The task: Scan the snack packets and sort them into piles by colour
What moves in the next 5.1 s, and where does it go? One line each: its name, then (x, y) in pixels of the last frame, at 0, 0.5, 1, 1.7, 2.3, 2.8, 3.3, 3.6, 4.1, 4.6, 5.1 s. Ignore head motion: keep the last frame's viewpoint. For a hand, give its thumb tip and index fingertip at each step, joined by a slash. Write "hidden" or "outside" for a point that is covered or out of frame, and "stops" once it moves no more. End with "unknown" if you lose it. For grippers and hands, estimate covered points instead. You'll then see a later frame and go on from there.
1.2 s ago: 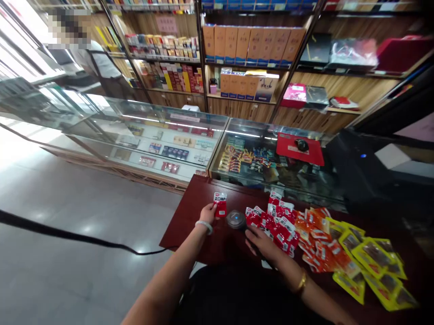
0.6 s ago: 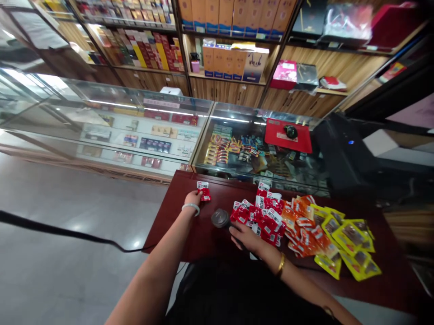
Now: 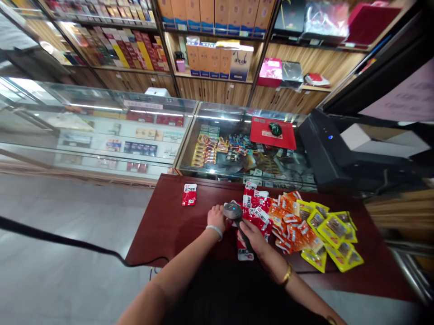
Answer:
grey handheld barcode scanner: (233, 212) (218, 219) (205, 226) (245, 214) (215, 229) (217, 229) (235, 223) (236, 221) (238, 221) (222, 225) (207, 236)
red and white snack packet: (213, 211) (206, 207) (188, 208) (191, 202) stops
red and white snack packet: hidden (222, 224) (222, 224) (230, 219) (202, 218) (187, 213) stops
red and white snack packet: hidden hidden hidden hidden (235, 213) (235, 213) (235, 213) (237, 210) (223, 212) (208, 215) (185, 221)
left hand: (228, 219)/(225, 209) (203, 212)/(205, 211) (188, 212)/(187, 211) (228, 221)/(219, 208) (199, 217)/(198, 216) (183, 213)/(176, 214) (230, 211)/(228, 199) (229, 211)/(229, 205) (237, 212)/(238, 206) (201, 217)/(200, 219) (178, 226)/(177, 229)
right hand: (240, 223)/(237, 227) (225, 228)/(222, 230) (215, 235)/(211, 234) (252, 225)/(252, 233) (224, 238)/(220, 236) (225, 239)/(221, 237) (244, 233)/(238, 235) (243, 231)/(239, 233) (245, 231)/(241, 233) (231, 234)/(226, 234) (216, 246)/(214, 244)

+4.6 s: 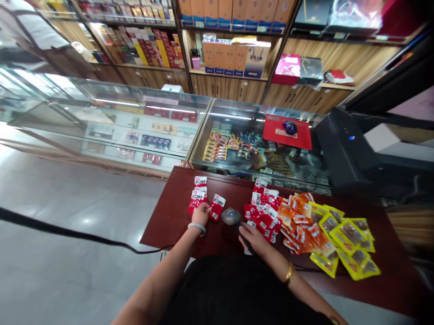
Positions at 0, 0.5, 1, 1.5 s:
grey handheld barcode scanner: (231, 217) (216, 226) (238, 224) (236, 231)
red and white snack packet: (217, 207) (195, 210) stops
red and white snack packet: (252, 212) (252, 212) (252, 212) (243, 207)
left hand: (210, 208)/(209, 210) (188, 214)/(188, 217) (231, 206)/(232, 202) (237, 205)/(235, 206)
right hand: (240, 226)/(234, 226) (225, 235)/(222, 234) (247, 234)/(242, 235) (245, 239)/(241, 240)

